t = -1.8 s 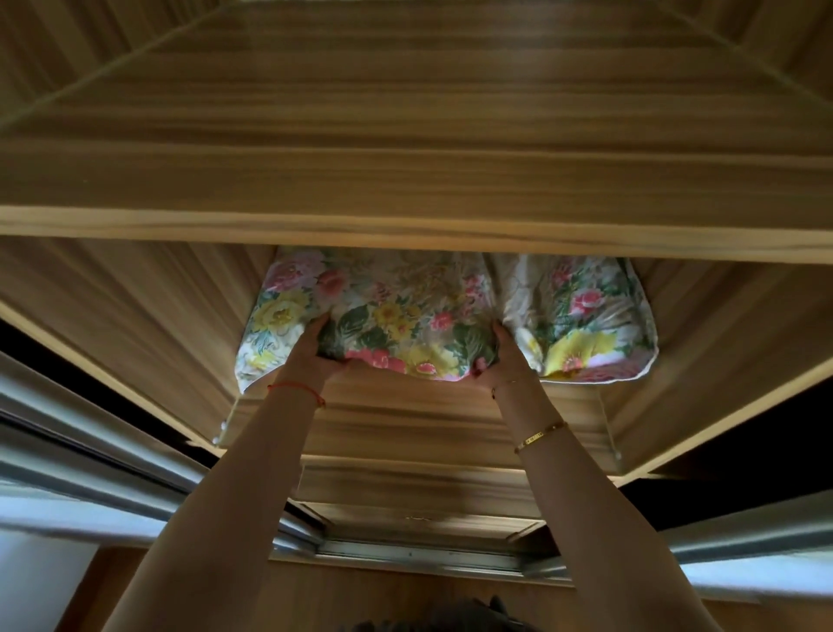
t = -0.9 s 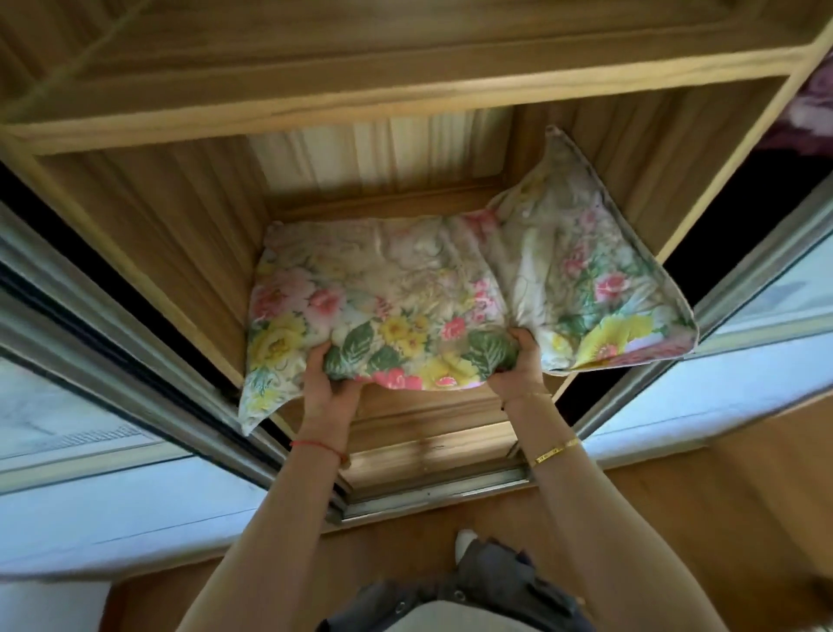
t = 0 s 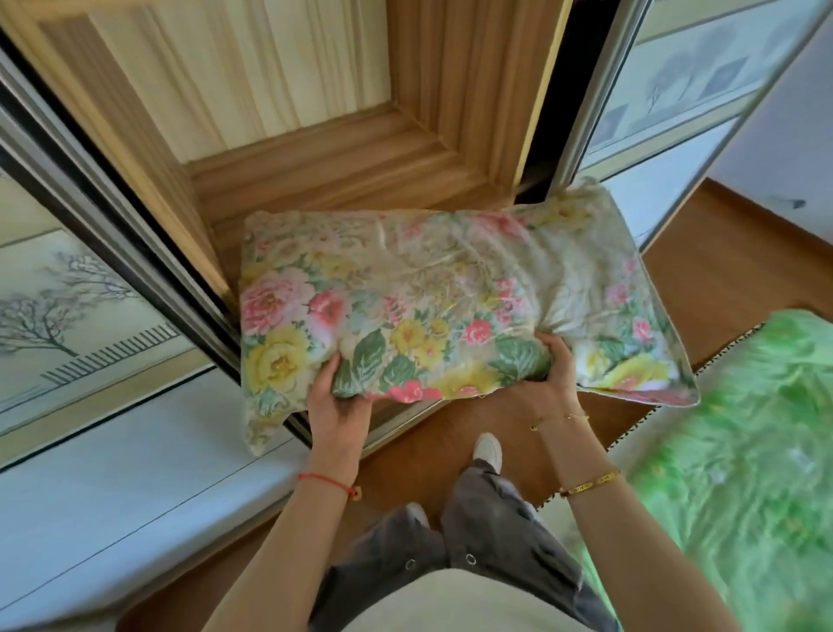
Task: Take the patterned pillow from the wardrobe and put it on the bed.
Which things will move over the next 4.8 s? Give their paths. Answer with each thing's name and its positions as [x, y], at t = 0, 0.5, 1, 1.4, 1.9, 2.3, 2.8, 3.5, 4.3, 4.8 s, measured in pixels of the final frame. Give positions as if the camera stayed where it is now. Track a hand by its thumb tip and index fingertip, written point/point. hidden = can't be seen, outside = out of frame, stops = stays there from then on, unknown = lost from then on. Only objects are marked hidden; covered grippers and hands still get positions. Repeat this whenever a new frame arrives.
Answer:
floral patterned pillow: [478, 283] [561, 351] [692, 357] [795, 342] outside outside outside outside outside outside

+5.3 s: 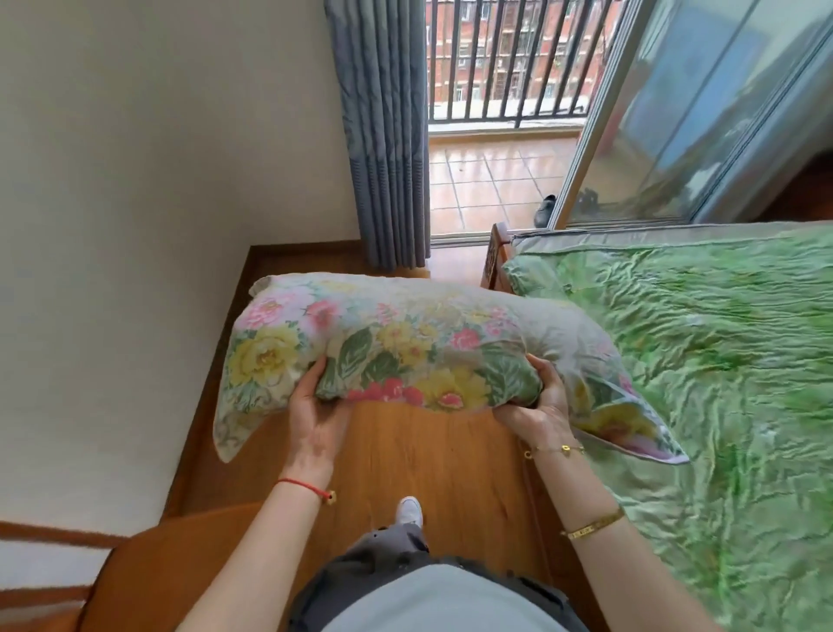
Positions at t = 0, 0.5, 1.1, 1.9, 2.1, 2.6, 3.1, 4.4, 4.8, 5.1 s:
floral patterned pillow: [435, 344] [481, 206] [514, 120] [546, 71] [568, 76] [651, 78] [734, 81] outside outside outside
left hand: [338, 358]/[350, 343] [406, 196]/[418, 190] [458, 112]/[463, 119] [509, 51]/[519, 57] [533, 52]/[542, 64] [619, 53]/[626, 70] [706, 61]/[718, 71] outside outside outside
right hand: [512, 354]/[485, 352] [538, 212]/[520, 223] [558, 114]/[547, 131] [572, 71]/[568, 91] [590, 79]/[587, 92] [669, 79]/[664, 99] [749, 83]/[743, 95] outside outside outside

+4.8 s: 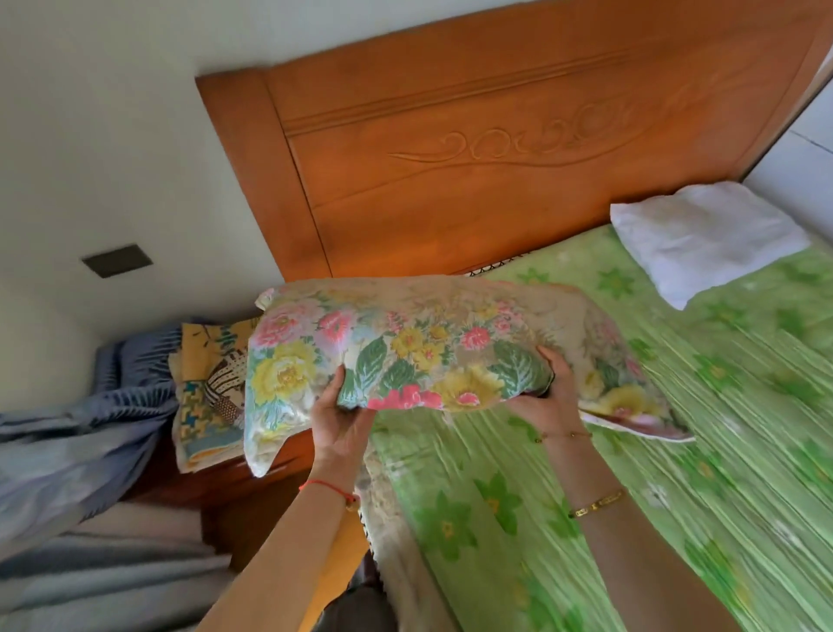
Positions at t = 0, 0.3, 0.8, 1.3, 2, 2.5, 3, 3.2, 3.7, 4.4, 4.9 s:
floral patterned pillow: [452, 344] [464, 298] [476, 304] [474, 328] [471, 322] [472, 336] [469, 322] [464, 320] [465, 330] stops
left hand: [350, 374]/[361, 358] [391, 321]/[394, 317] [435, 337]/[435, 330] [458, 393]/[460, 401] [431, 312]/[436, 313] [411, 285]/[409, 281] [405, 276]/[405, 276] [407, 279]/[406, 275] [430, 302]/[412, 287] [429, 344]/[414, 326] [432, 377]/[416, 360]
right hand: [530, 351]/[505, 349] [527, 296]/[510, 294] [524, 289]/[513, 289] [536, 357]/[534, 354] [495, 297]/[490, 300] [473, 271]/[470, 268] [483, 258]/[478, 254] [472, 260]/[472, 253] [510, 272]/[517, 260] [485, 323]/[481, 305] [479, 354]/[473, 333]

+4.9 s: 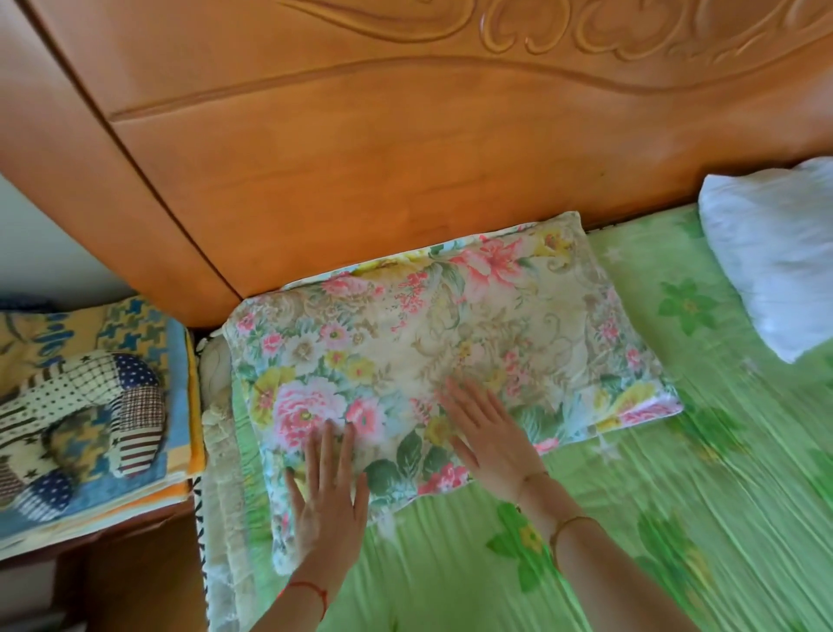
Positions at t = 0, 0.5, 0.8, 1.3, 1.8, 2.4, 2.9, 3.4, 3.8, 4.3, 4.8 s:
left hand: [357, 472]/[338, 427] [397, 543]/[405, 551] [388, 506]/[397, 511] [405, 510]/[415, 509] [492, 467]/[500, 471] [465, 413]/[465, 394] [361, 402]/[332, 372] [348, 322]/[331, 294] [322, 333]/[301, 306] [379, 376]/[362, 344] [386, 407]/[368, 372]
right hand: [451, 430]/[445, 387] [502, 462]/[497, 484] [478, 477]/[481, 483] [502, 460]/[498, 479] [595, 427]/[588, 434] [532, 363]/[541, 331] [543, 324]/[563, 297] [442, 295]/[442, 270] [494, 279]/[507, 253] [462, 355]/[458, 320] [514, 372]/[520, 333]

